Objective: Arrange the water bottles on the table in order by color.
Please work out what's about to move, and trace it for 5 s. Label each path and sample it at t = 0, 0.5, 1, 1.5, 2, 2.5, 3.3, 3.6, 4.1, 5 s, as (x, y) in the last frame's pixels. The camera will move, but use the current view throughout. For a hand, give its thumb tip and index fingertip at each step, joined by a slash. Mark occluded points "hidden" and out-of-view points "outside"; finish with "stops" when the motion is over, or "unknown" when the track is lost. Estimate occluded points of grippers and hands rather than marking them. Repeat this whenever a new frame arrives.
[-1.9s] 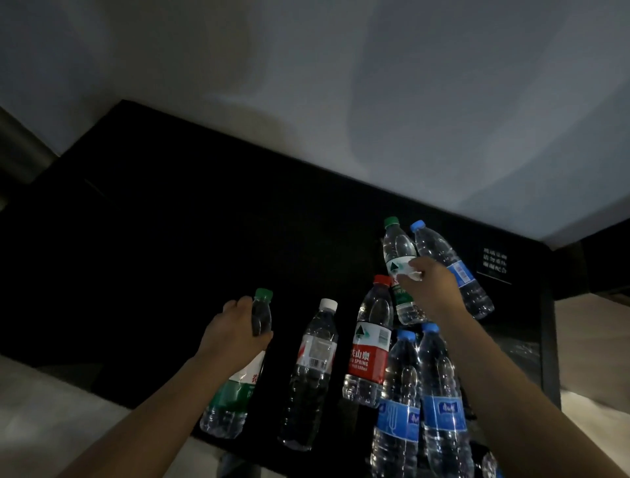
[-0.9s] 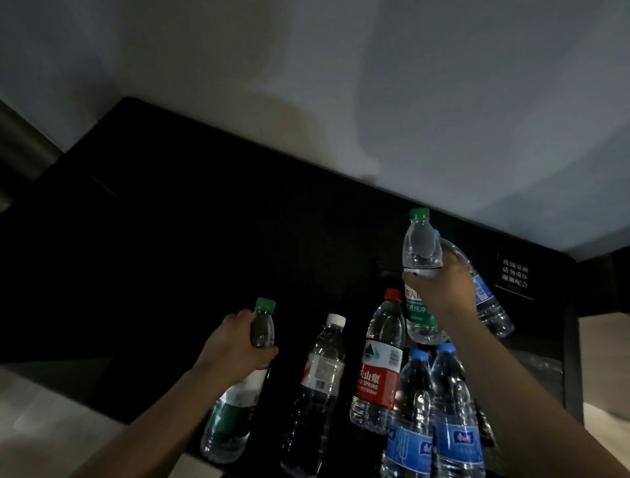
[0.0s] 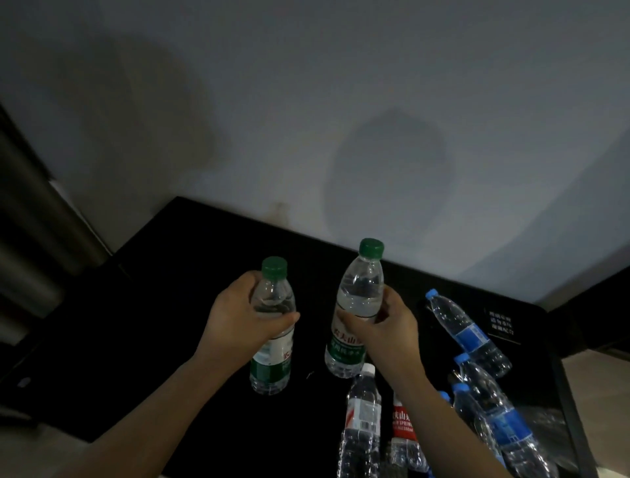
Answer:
green-capped water bottle: (272, 330) (263, 280) (263, 236) (274, 215) (277, 220) (275, 221) (266, 220) stops
green-capped water bottle: (356, 309) (338, 267) (313, 230) (309, 220) (303, 223) (305, 223) (299, 224) stops
blue-capped water bottle: (446, 402) (446, 402) (446, 402) (446, 402) (446, 402) (446, 402) (446, 402) (446, 402) (446, 402) (483, 468)
blue-capped water bottle: (479, 429) (479, 429) (479, 429) (479, 429) (479, 429) (479, 429) (479, 429) (479, 429) (479, 429) (484, 452)
left hand: (299, 314)/(279, 286) (283, 267)/(271, 246) (276, 223)/(265, 206) (282, 209)/(274, 188) (283, 214)/(275, 191) (278, 216)/(272, 191) (303, 303)/(305, 287) (350, 347)/(352, 326) (405, 399)/(404, 374) (474, 448)/(464, 446)
right hand: (340, 314)/(361, 286) (323, 276)/(342, 250) (298, 236)/(317, 217) (297, 224)/(314, 208) (291, 227)/(307, 211) (291, 228)/(312, 211) (351, 322)/(362, 308) (415, 388)/(425, 375) (461, 442)/(473, 433) (488, 471)/(507, 449)

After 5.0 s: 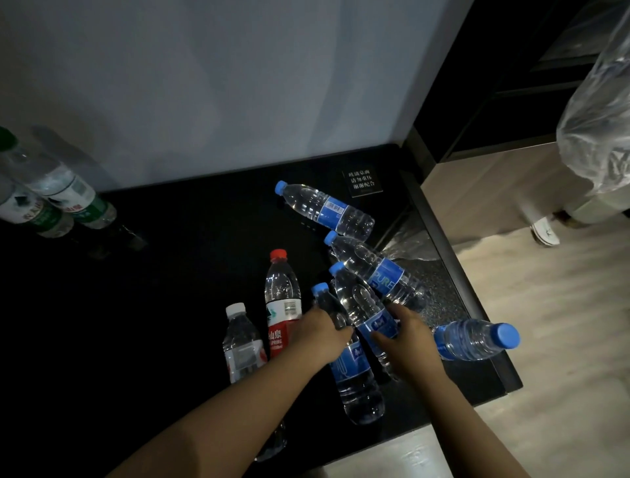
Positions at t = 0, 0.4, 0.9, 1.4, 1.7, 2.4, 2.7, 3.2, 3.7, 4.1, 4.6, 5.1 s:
blue-capped water bottle: (346, 355) (347, 354) (342, 350) (279, 305) (178, 259) (65, 171) (95, 155) (122, 160) (124, 168) stops
blue-capped water bottle: (368, 315) (367, 317) (375, 318) (346, 271) (265, 224) (149, 156) (168, 146) (173, 152) stops
left hand: (353, 323)/(344, 327) (351, 324)/(342, 325) (351, 331)/(331, 315) (284, 282)/(263, 261) (188, 244)/(159, 218) (83, 170)/(45, 131) (112, 159)/(78, 126) (131, 166)/(97, 134) (127, 177)/(98, 142) (111, 187)/(76, 153) (189, 266)/(183, 238) (296, 270)/(297, 247)
right hand: (372, 333)/(385, 301) (371, 333)/(382, 304) (376, 337)/(380, 314) (348, 296)/(359, 266) (267, 251)/(280, 210) (152, 192)/(156, 152) (166, 177)/(179, 144) (171, 181)/(184, 152) (169, 187)/(188, 155) (187, 197)/(205, 172) (265, 265)/(273, 246) (356, 276)/(369, 259)

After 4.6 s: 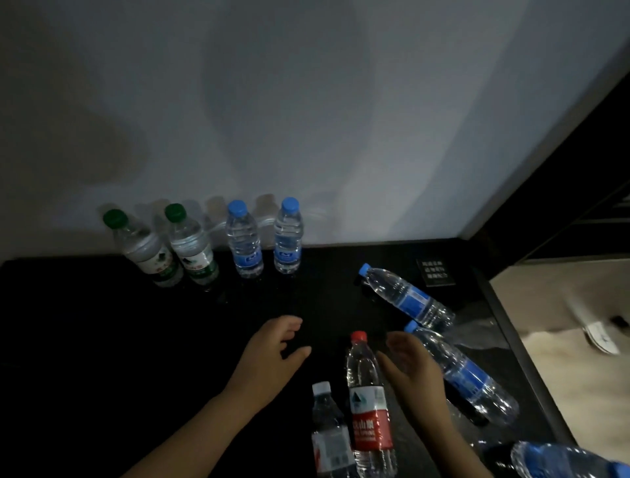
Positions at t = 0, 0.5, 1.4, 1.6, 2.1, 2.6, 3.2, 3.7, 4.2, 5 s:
blue-capped water bottle: (408, 298) (408, 298) (407, 294) (405, 295) (390, 287) (357, 252) (338, 233) (326, 235) stops
blue-capped water bottle: (465, 375) (439, 370) (432, 372) (433, 372) (440, 355) (422, 273) (374, 240) (361, 239) stops
left hand: (310, 347)/(305, 318) (397, 363)/(397, 339) (410, 279)/(390, 282) (410, 283)/(392, 285) (401, 280)/(378, 275) (371, 260)/(353, 229) (347, 244)/(336, 216) (337, 246)/(324, 221) (337, 240)/(323, 215) (315, 362)/(298, 337)
right hand: (373, 355)/(383, 338) (450, 378)/(461, 360) (447, 366)/(463, 338) (446, 364)/(463, 336) (454, 358)/(473, 332) (426, 278)/(447, 255) (372, 247)/(387, 226) (359, 246)/(371, 225) (359, 250)/(372, 226) (369, 367)/(381, 345)

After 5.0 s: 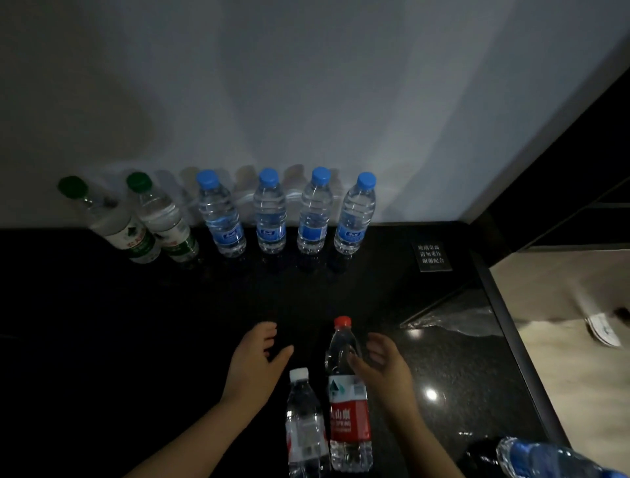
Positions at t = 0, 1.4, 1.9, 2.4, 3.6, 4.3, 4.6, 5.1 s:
white-capped water bottle: (306, 434) (310, 461) (277, 459) outside outside (19, 222) (38, 223) (38, 225)
red-capped water bottle: (348, 396) (347, 393) (324, 383) (170, 417) (10, 271) (61, 220) (76, 222) (69, 222)
left hand: (291, 347)/(276, 321) (316, 420)/(300, 417) (266, 435)/(259, 433) outside outside outside outside outside
right hand: (349, 355)/(365, 332) (336, 392)/(350, 388) (311, 396)/(325, 371) (141, 448)/(167, 403) outside (26, 234)/(47, 210) (37, 234)/(65, 211) (34, 242)/(58, 225)

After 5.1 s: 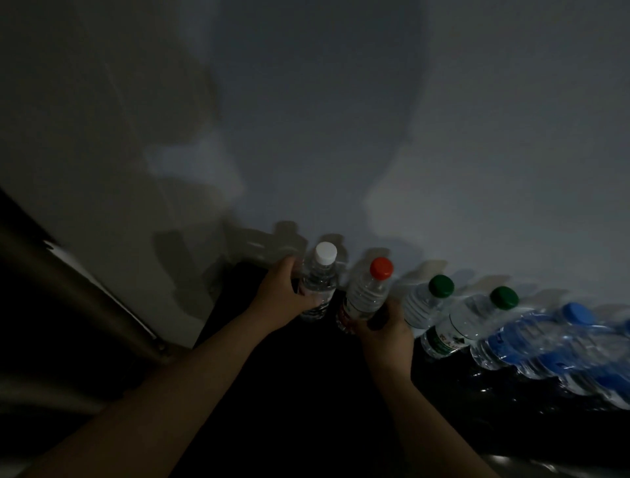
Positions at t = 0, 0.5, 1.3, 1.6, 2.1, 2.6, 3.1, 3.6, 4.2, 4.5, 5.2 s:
left hand: (322, 300)/(304, 263) (322, 398)/(326, 345) outside outside outside outside outside outside outside outside outside
right hand: (353, 316)/(372, 303) (388, 413)/(399, 373) outside outside outside outside outside outside outside outside outside

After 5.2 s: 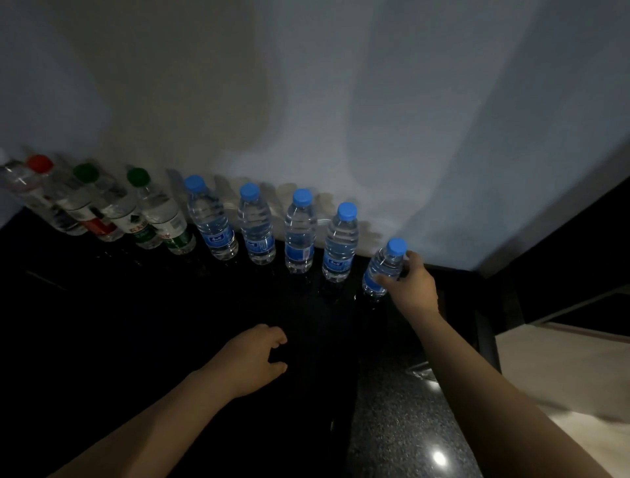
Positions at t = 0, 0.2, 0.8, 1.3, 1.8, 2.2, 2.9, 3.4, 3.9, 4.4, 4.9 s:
white-capped water bottle: (39, 197) (39, 197) (39, 197) (39, 197) (39, 197) (39, 197) (39, 197) (46, 191) (64, 198) (68, 208) (66, 205)
left hand: (290, 363)/(293, 336) (286, 371)/(289, 342) (129, 415)/(142, 374) outside outside outside outside (21, 221)/(21, 202) (40, 210)/(42, 195) (39, 220)/(53, 196) (37, 214)/(45, 193)
right hand: (377, 276)/(398, 257) (377, 291)/(391, 282) (180, 368)/(190, 337) outside outside outside outside outside outside outside outside

